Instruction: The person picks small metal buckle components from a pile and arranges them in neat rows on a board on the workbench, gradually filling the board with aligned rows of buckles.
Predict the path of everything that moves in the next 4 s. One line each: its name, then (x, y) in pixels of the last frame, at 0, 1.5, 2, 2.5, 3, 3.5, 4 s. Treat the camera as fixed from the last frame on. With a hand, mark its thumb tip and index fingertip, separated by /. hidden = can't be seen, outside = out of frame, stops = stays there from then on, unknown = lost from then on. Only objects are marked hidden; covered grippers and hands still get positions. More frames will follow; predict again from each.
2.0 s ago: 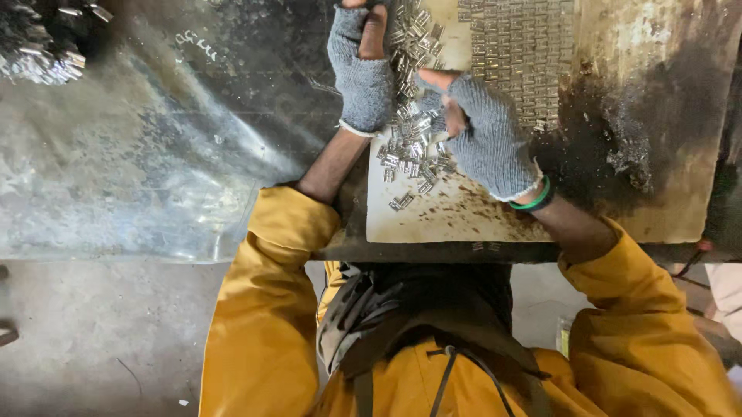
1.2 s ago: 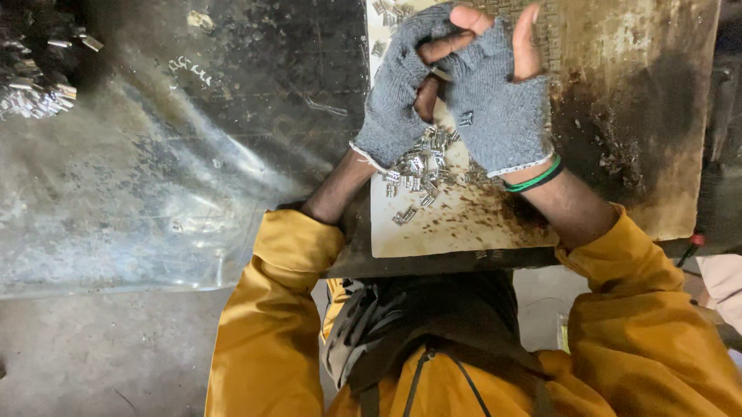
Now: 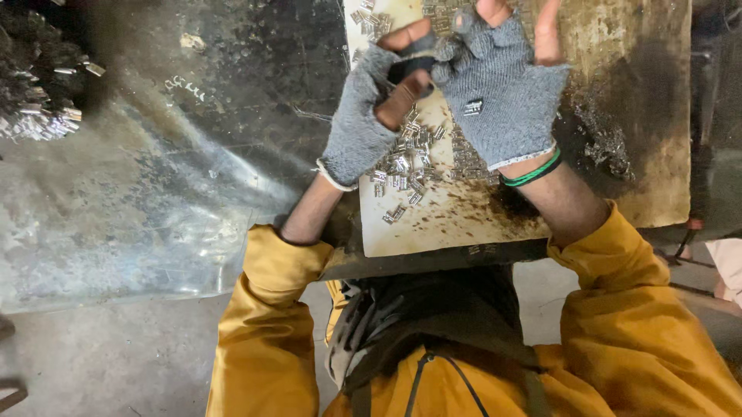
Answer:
left hand: (423, 81)/(420, 31) (406, 104)/(407, 94) (376, 44)/(373, 23) (382, 83)/(379, 40) (368, 58)/(372, 26) (347, 37)/outside (352, 108)/(350, 45)

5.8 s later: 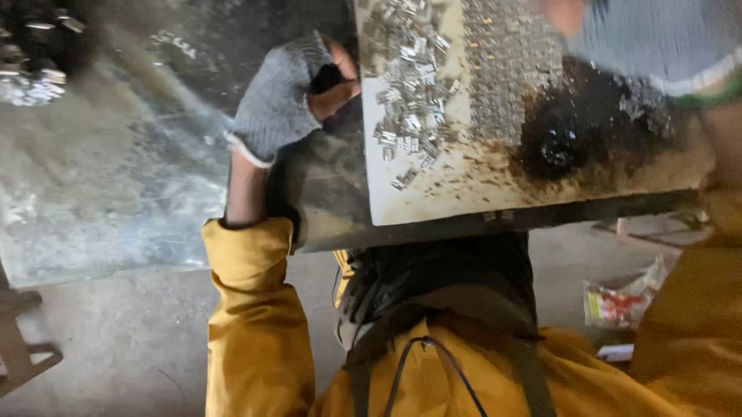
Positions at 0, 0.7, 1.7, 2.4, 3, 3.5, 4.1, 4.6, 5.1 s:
small silver buckle: hidden hidden (488, 186) (461, 186) (461, 186) (485, 184) (514, 183) (500, 163) (505, 160)
small silver buckle: hidden hidden hidden (454, 198) (452, 196) (469, 190) (489, 183) (494, 160) (493, 161)
left hand: (360, 93)/(352, 83) (418, 225)/(432, 195) (453, 223)/(457, 200) (445, 219)/(441, 203) (441, 215)/(436, 198) (451, 207)/(450, 199) (476, 201)/(475, 184) (478, 177)/(476, 159) (402, 200)/(389, 177)
right hand: (517, 87)/(509, 59) (461, 211)/(457, 185) (491, 201)/(492, 190) (503, 210)/(502, 186) (533, 205)/(540, 184) (514, 198)/(512, 184) (515, 198)/(515, 179) (508, 190)/(504, 170) (482, 195)/(477, 183)

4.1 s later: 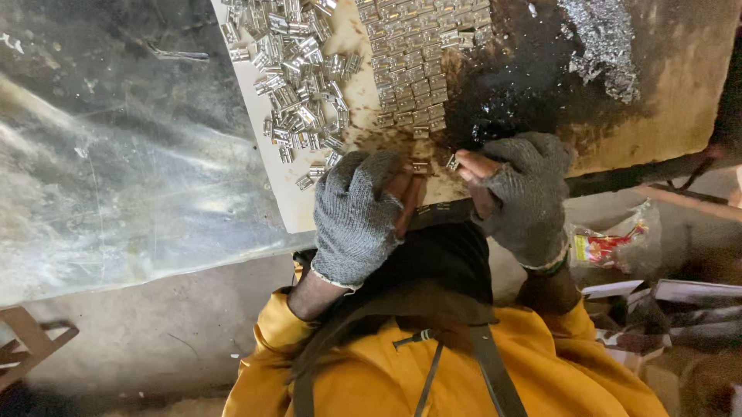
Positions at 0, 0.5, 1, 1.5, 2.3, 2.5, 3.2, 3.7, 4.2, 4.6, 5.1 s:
small silver buckle: (453, 162) (439, 137) stops
small silver buckle: (420, 168) (423, 140) stops
small silver buckle: hidden hidden hidden (438, 195) (448, 170) (449, 167) (442, 160) (438, 154) stops
small silver buckle: hidden hidden hidden hidden (414, 176) (411, 172) (430, 184) (422, 158) (421, 151) stops
small silver buckle: (443, 206) (443, 206) (443, 206) (443, 206) (443, 206) (443, 206) (443, 206) (442, 206) (440, 207) (442, 198) (443, 185)
left hand: (414, 184)/(408, 167) (413, 156)/(406, 137) (325, 192)/(297, 173) (362, 193)/(339, 176) (408, 196)/(399, 177) (410, 193)/(398, 171) (422, 197)/(415, 179) (421, 178)/(411, 159) (423, 236)/(422, 215) (410, 236)/(418, 208) (412, 214)/(409, 184)
right hand: (462, 176)/(458, 155) (455, 165)/(446, 144) (418, 179)/(403, 171) (467, 201)/(469, 189) (459, 200)/(452, 174) (458, 188)/(451, 170) (456, 190)/(449, 166) (452, 170)/(449, 158) (450, 230)/(450, 209) (448, 231)/(445, 219) (450, 193)/(449, 173)

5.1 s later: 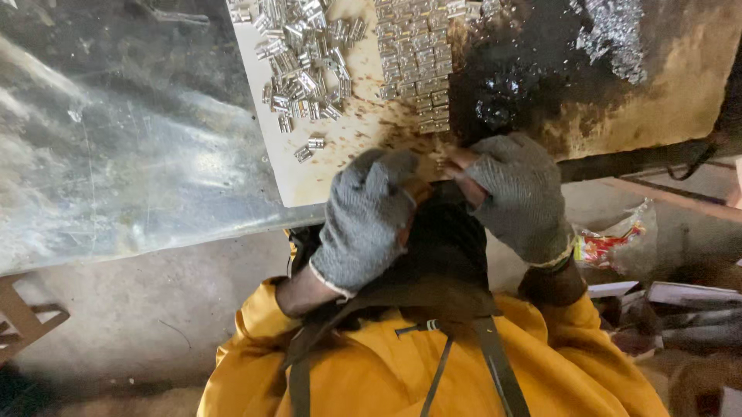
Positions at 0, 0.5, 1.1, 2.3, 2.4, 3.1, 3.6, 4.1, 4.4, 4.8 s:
small silver buckle: (446, 164) (443, 149) (440, 137) (440, 137) (440, 137) (440, 137) (440, 137) hidden hidden hidden
small silver buckle: (317, 142) (317, 142) (317, 142) (440, 160) (435, 165) (441, 150) stops
small silver buckle: (303, 153) (303, 153) (303, 153) (400, 165) (402, 166) (426, 153) stops
small silver buckle: hidden hidden hidden hidden hidden hidden hidden hidden (323, 141) (373, 162)
left hand: (413, 195)/(411, 163) (413, 175)/(413, 161) (396, 183)/(399, 157) (391, 176)/(377, 146) (391, 179)/(382, 152) (418, 178)/(413, 156) (393, 168)/(376, 140) (320, 154)/(298, 101) (331, 163)/(309, 111) (369, 175)/(353, 142)
right hand: (452, 175)/(452, 153) (453, 174)/(450, 153) (453, 170)/(447, 143) (447, 175)/(448, 153) (446, 181)/(445, 160) (453, 173)/(447, 155) (475, 163)/(470, 143) (386, 148)/(375, 147) (409, 200)/(398, 173) (467, 197)/(446, 169)

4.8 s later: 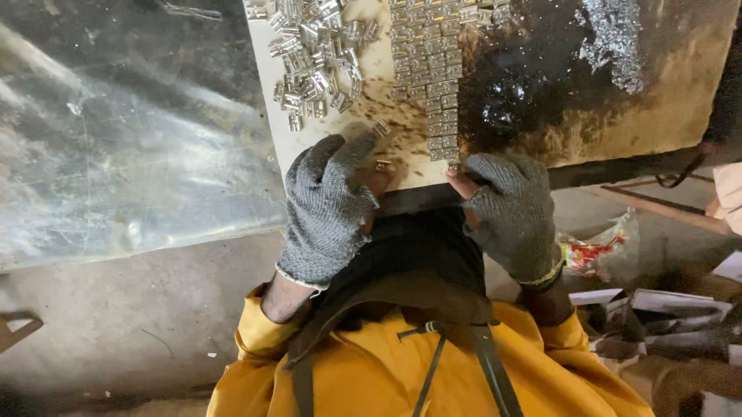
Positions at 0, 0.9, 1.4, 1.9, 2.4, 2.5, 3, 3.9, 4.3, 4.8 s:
small silver buckle: (383, 164) (432, 178) (437, 169) hidden hidden hidden hidden hidden hidden hidden
small silver buckle: (381, 129) (381, 129) (381, 129) (394, 147) (405, 163) (407, 160) (413, 146) (423, 122) (417, 103) hidden
small silver buckle: hidden hidden hidden hidden (358, 144) (358, 143) (363, 150) (397, 123) (402, 106) hidden
left hand: (377, 178)/(364, 144) (423, 192)/(419, 184) (419, 184)/(412, 169) (332, 141)/(311, 82) (353, 150)/(324, 112) (360, 150)/(325, 113) (350, 156)/(333, 119) (376, 143)/(369, 96) (358, 139)/(344, 96) (349, 120)/(331, 69)
right hand: (472, 201)/(454, 173) (459, 196)/(452, 175) (468, 185)/(464, 169) (393, 158)/(386, 134) (413, 172)/(413, 162) (415, 164)/(422, 158) (397, 162)/(393, 157) (430, 145)/(439, 148) (430, 126)/(422, 107) (412, 174)/(398, 165)

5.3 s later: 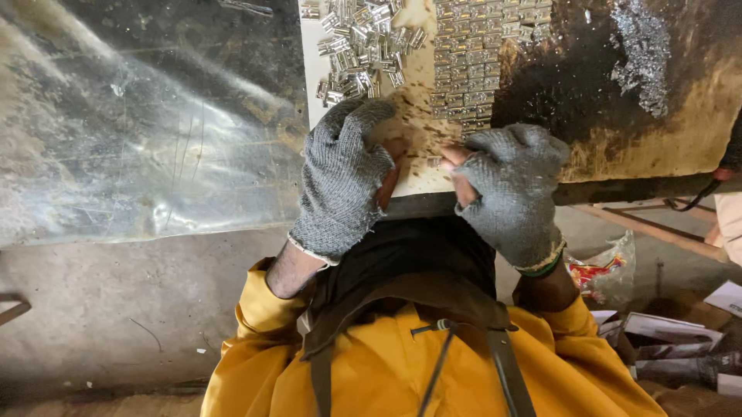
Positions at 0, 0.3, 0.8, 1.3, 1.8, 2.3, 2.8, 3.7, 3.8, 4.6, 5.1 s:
small silver buckle: (435, 162) (435, 162) (442, 153) (448, 132) hidden hidden hidden hidden hidden hidden hidden
small silver buckle: hidden (404, 169) (404, 167) (431, 133) hidden hidden hidden hidden hidden hidden hidden
small silver buckle: hidden hidden hidden hidden hidden hidden (427, 180) (431, 184) (432, 184) (453, 143) hidden
left hand: (383, 156)/(385, 115) (401, 183)/(383, 183) (401, 177)/(382, 171) (428, 145)/(410, 128) (402, 133)/(379, 103) (376, 110)/(361, 63) (443, 143)/(436, 114) (365, 134)/(370, 95) (374, 149)/(383, 127) (420, 167)/(417, 159) (377, 129)/(348, 99)
right hand: (454, 169)/(442, 155) (455, 178)/(450, 162) (445, 175)/(447, 165) (460, 159)/(458, 151) (445, 142)/(444, 136) (430, 160)/(420, 149) (440, 201)/(442, 182) (436, 199)/(433, 181) (441, 201)/(436, 181) (451, 162)/(462, 162) (438, 130)/(416, 115)

